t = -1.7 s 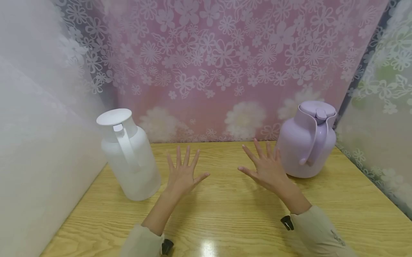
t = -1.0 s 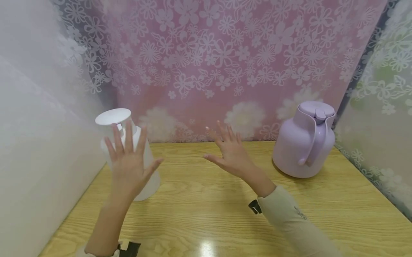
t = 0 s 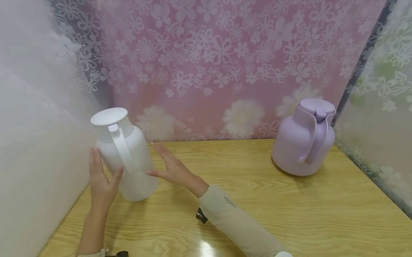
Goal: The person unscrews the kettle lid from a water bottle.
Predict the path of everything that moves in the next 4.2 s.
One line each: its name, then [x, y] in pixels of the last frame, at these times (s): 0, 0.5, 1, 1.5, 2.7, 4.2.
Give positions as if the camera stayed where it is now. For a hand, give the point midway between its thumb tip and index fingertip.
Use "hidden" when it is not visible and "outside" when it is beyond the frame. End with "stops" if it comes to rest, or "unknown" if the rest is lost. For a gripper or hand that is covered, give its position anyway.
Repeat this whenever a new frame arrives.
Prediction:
white thermos kettle: [127, 160] [127, 159] [127, 159] [126, 159] [143, 157] [169, 162]
white kettle lid: [109, 118] [110, 117] [110, 117] [110, 117] [125, 111] [158, 113]
left hand: [115, 157] [118, 163] [121, 166] [120, 165] [136, 163] [159, 167]
right hand: [155, 157] [149, 162] [149, 161] [149, 162] [165, 161] [190, 170]

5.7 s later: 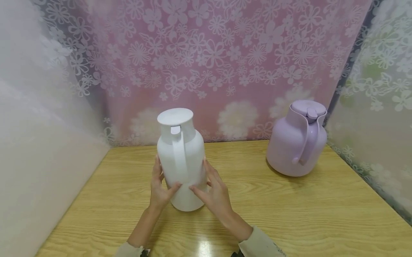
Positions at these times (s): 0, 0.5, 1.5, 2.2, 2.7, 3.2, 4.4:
left hand: [173, 168] [176, 167] [173, 171] [172, 171] [172, 171] [172, 171] [154, 139]

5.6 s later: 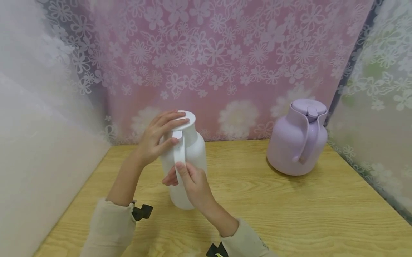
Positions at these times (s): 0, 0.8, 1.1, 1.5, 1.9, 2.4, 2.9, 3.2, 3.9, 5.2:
left hand: [188, 129] [189, 129] [191, 129] [192, 128] [195, 128] [200, 126] [202, 125] [193, 124] [188, 122] [193, 121]

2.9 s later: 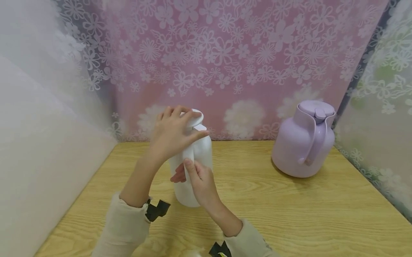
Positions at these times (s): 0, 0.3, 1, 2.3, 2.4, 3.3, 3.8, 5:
left hand: [209, 124] [200, 122] [195, 120] [200, 119] [200, 119] [201, 118] [199, 115] [203, 118]

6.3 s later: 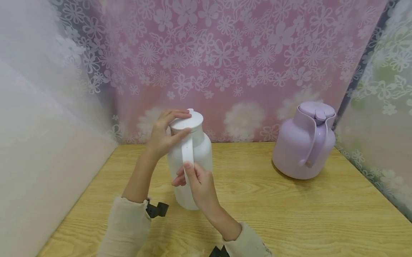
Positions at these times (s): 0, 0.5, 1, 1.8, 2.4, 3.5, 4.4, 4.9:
left hand: [195, 123] [199, 123] [189, 120] [190, 122] [196, 124] [186, 122] [188, 120] [180, 122]

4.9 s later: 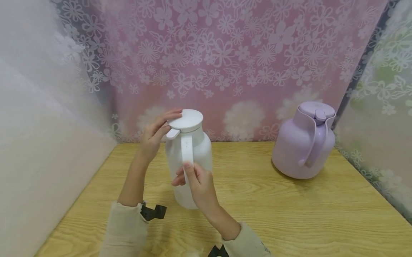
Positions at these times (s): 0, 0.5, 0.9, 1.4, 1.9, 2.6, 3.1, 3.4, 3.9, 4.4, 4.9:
white kettle lid: [185, 119] [186, 119] [186, 119] [186, 119] [186, 119] [185, 120] [185, 119] [185, 118] [175, 110] [157, 109] [143, 118]
left hand: [180, 121] [181, 123] [185, 125] [191, 125] [197, 125] [191, 118] [189, 117] [188, 115] [178, 105] [159, 104] [145, 114]

